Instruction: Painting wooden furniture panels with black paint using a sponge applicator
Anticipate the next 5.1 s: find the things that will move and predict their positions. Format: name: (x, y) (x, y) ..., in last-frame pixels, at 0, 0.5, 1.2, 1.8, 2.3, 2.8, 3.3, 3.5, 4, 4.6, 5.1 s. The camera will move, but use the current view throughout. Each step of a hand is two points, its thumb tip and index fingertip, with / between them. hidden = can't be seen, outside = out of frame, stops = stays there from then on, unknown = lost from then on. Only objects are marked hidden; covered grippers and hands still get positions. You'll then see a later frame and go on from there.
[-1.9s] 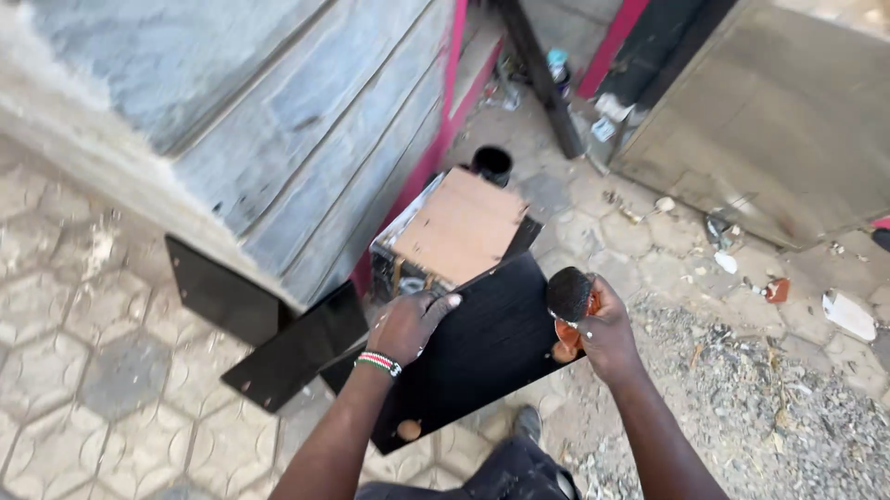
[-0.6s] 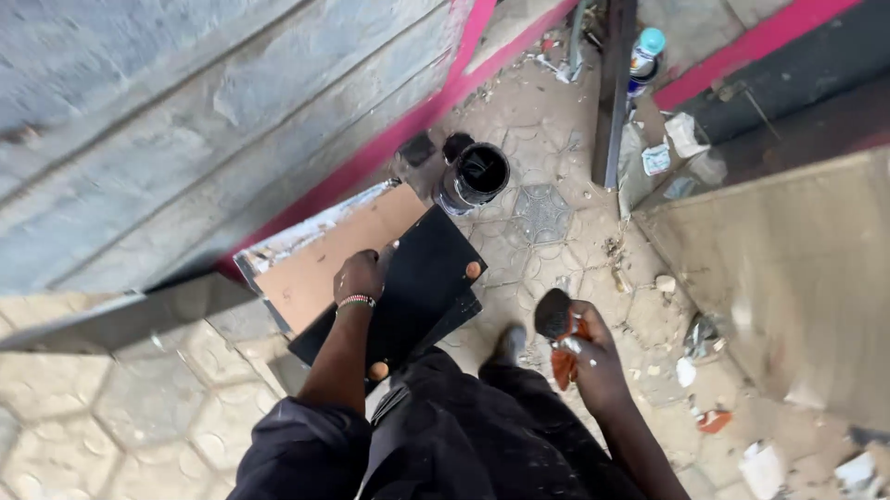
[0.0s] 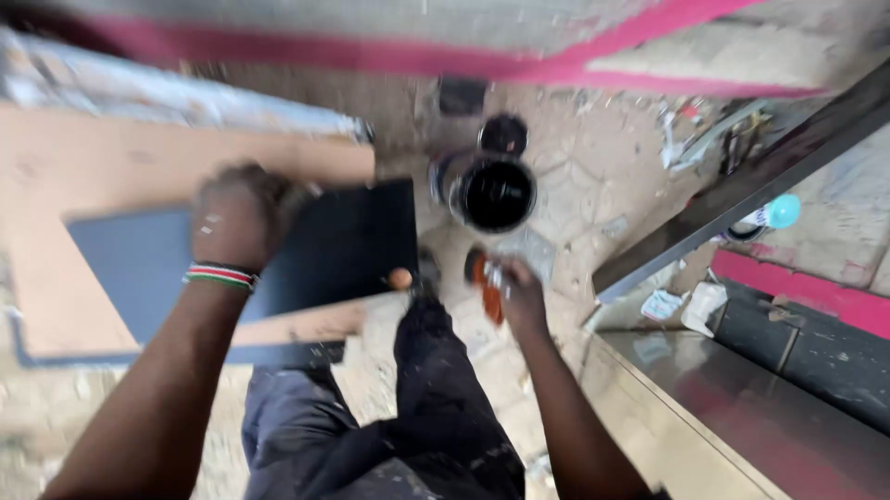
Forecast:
black wooden panel with two hinge holes: (264, 257) (313, 264) (313, 264) (313, 264) (313, 264) (313, 264) (313, 264) (313, 264) (313, 264) (273, 258) (272, 255)
black and orange sponge applicator: (483, 275) (497, 189) (499, 191) (504, 205) (492, 213) (492, 210) (483, 213) (495, 217) (495, 235) (453, 314) (440, 185)
left hand: (309, 196)/(288, 205) (499, 274)/(499, 263) (485, 252)/(476, 240) (482, 243)/(472, 228) (485, 246)/(476, 220) (475, 249)/(467, 224) (479, 255)/(477, 230) (482, 256)/(476, 229) (493, 293)/(502, 296) (355, 201)/(365, 269) (357, 196)/(362, 264)
right hand: (494, 276)/(493, 270) (498, 191)/(494, 185) (496, 186)/(500, 180) (508, 194)/(508, 200) (496, 201)/(494, 205) (501, 205)/(496, 204) (494, 203)/(491, 201) (501, 205)/(498, 212) (509, 222)/(499, 211) (459, 315)/(451, 305) (457, 189)/(449, 183)

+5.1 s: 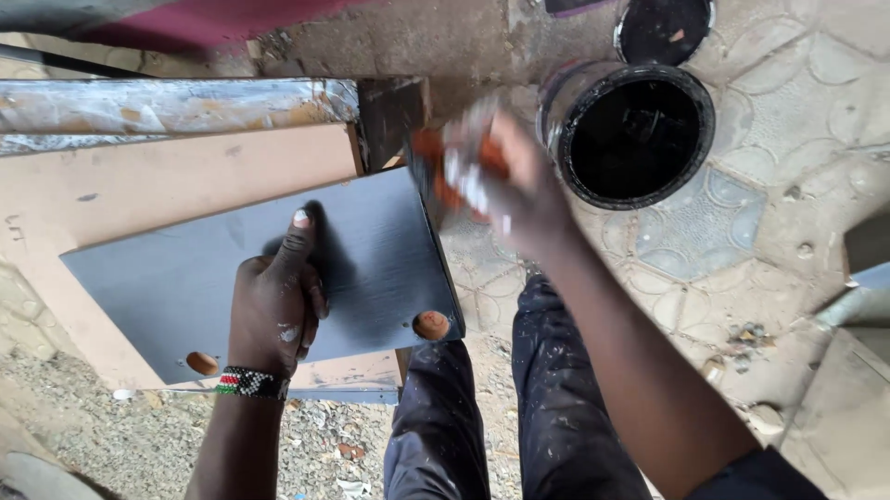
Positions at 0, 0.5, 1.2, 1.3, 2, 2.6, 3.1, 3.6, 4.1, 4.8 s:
black wooden panel with two hinge holes: (278, 275) (277, 279) (280, 271) (281, 270) (278, 271) (252, 287) (238, 294) (251, 290) (266, 283) (284, 275)
black and orange sponge applicator: (438, 169) (458, 219) (476, 284) (493, 337) (436, 126) (488, 295) (456, 423) (495, 307) (450, 179) (443, 185)
left hand: (306, 212)/(326, 312) (307, 218)/(322, 311) (307, 209)/(320, 304) (308, 208)/(323, 306) (301, 211)/(315, 318) (294, 210)/(306, 315) (299, 207)/(320, 304) (299, 201)/(323, 297) (301, 202)/(315, 298) (302, 205)/(323, 302)
right hand: (465, 175)/(463, 161) (473, 225)/(476, 232) (455, 248)/(447, 259) (468, 299)/(465, 307) (447, 97)/(431, 99) (500, 299)/(502, 301) (459, 412)/(480, 414) (501, 298)/(501, 282) (474, 186)/(476, 169) (430, 150)/(421, 157)

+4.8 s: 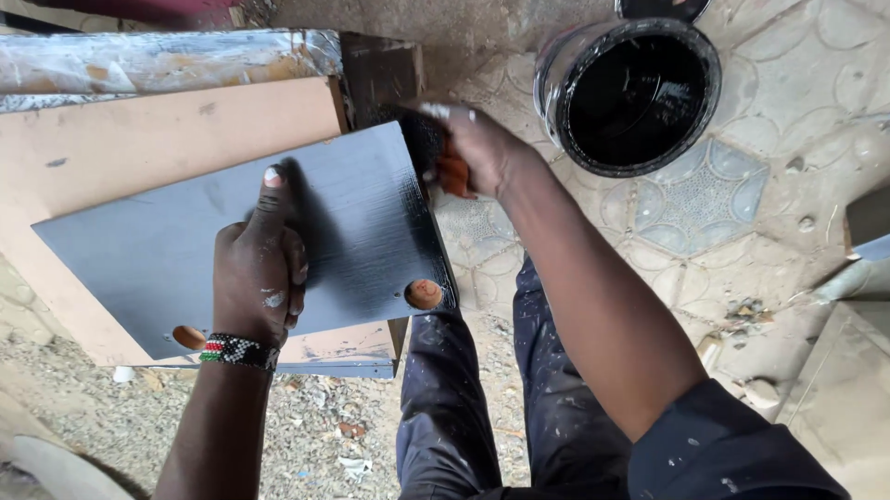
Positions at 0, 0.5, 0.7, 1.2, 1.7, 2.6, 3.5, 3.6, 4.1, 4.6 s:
black wooden panel with two hinge holes: (261, 243) (261, 240) (259, 240) (208, 267) (177, 273) (259, 282) (261, 226) (270, 217) (224, 255) (250, 224)
black and orange sponge applicator: (431, 150) (458, 178) (452, 181) (472, 160) (510, 329) (392, 353) (469, 145) (573, 159) (536, 178) (505, 247)
left hand: (276, 166)/(303, 270) (274, 168)/(303, 271) (270, 161)/(304, 266) (252, 168)/(288, 271) (278, 216)/(268, 261) (323, 245)/(225, 199) (228, 267)/(248, 242) (230, 272)/(261, 251) (270, 261)/(302, 293) (356, 29)/(350, 71)
right hand: (416, 112)/(408, 120) (471, 149)/(474, 176) (443, 153)/(431, 175) (482, 167)/(480, 133) (519, 323)/(512, 310) (423, 332)/(411, 296) (524, 113)/(483, 23) (612, 113)/(576, 74) (552, 166)/(547, 134) (513, 232)/(511, 221)

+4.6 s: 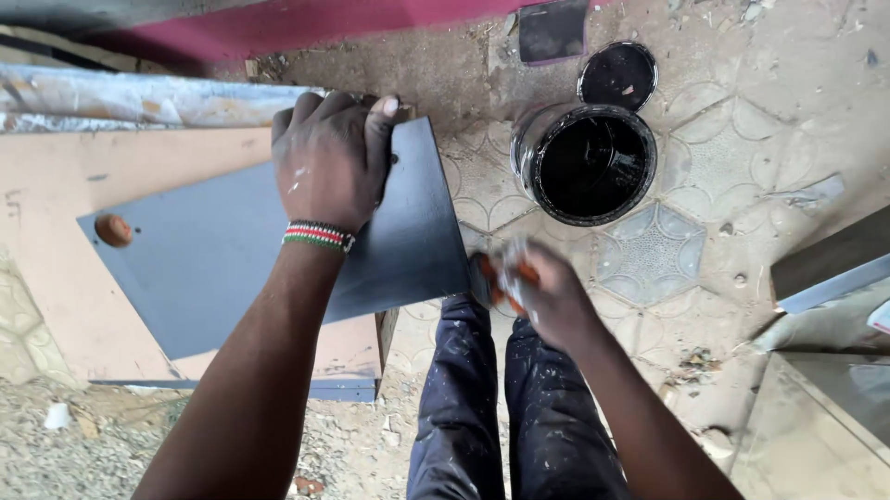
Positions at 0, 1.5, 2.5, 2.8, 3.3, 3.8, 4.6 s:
black wooden panel with two hinge holes: (285, 243) (287, 234) (294, 231) (307, 231) (282, 237) stops
black and orange sponge applicator: (491, 279) (496, 158) (507, 296) (433, 138) (452, 94) (457, 149) (502, 313)
left hand: (394, 103)/(379, 131) (368, 106)/(364, 147) (373, 95)/(368, 144) (371, 100)/(366, 143) (342, 105)/(348, 150) (322, 108)/(356, 123) (380, 104)/(369, 144)
right hand: (499, 267)/(497, 258) (510, 138)/(494, 144) (519, 272)/(516, 288) (456, 117)/(448, 135) (465, 99)/(462, 90) (472, 143)/(462, 144) (509, 288)/(505, 288)

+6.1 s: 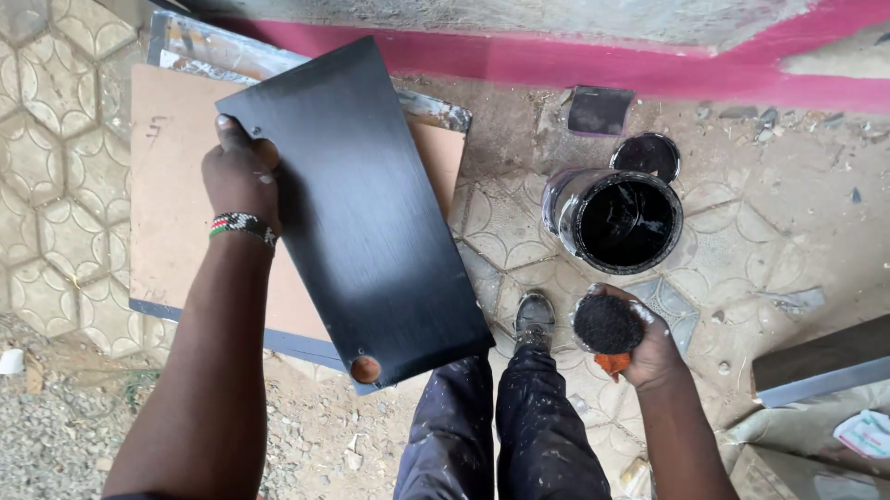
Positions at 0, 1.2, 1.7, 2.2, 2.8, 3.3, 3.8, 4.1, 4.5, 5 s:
black wooden panel with two hinge holes: (355, 215) (414, 192) (414, 192) (414, 192) (414, 192) (414, 192) (414, 192) (414, 192) (401, 202) (400, 210)
black and orange sponge applicator: (608, 331) (616, 217) (616, 216) (640, 233) (635, 240) (635, 230) (655, 210) (563, 228) (413, 270) (410, 254)
left hand: (231, 120)/(273, 150) (563, 300)/(562, 319) (566, 300)/(572, 308) (581, 291)/(584, 282) (605, 277)/(600, 253) (601, 275)/(597, 251) (589, 296)/(604, 291) (319, 321)/(306, 317) (298, 292)/(224, 238) (290, 298)/(220, 246)
right hand: (618, 305)/(593, 294) (613, 217)/(614, 212) (620, 219)/(613, 212) (638, 217)/(637, 220) (617, 225)/(621, 228) (632, 215)/(637, 221) (658, 200)/(649, 216) (576, 216)/(548, 237) (420, 258)/(428, 248) (424, 252)/(428, 262)

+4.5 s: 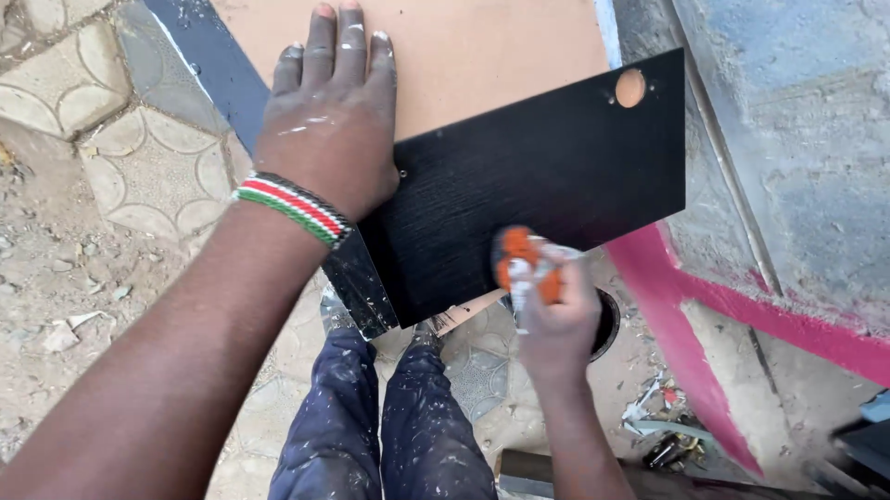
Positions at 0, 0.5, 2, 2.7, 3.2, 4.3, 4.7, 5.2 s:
black wooden panel with two hinge holes: (521, 183) (512, 187) (509, 183) (517, 182) (529, 183) (549, 182) (543, 189) (538, 178)
black and orange sponge applicator: (517, 260) (542, 249) (710, 170) (731, 144) (560, 198) (353, 246) (756, 91) (288, 244)
left hand: (383, 170)/(380, 36) (361, 165)/(362, 36) (371, 181)/(362, 36) (372, 181)/(365, 38) (369, 177)/(370, 42) (364, 184)/(362, 54) (365, 183)/(363, 40) (330, 127)/(339, 90)
right hand: (545, 260)/(551, 255) (561, 260)/(554, 270) (727, 169)/(707, 178) (769, 140)/(740, 149) (581, 217)/(587, 225) (370, 250)/(379, 274) (769, 81)/(759, 87) (297, 246)/(305, 258)

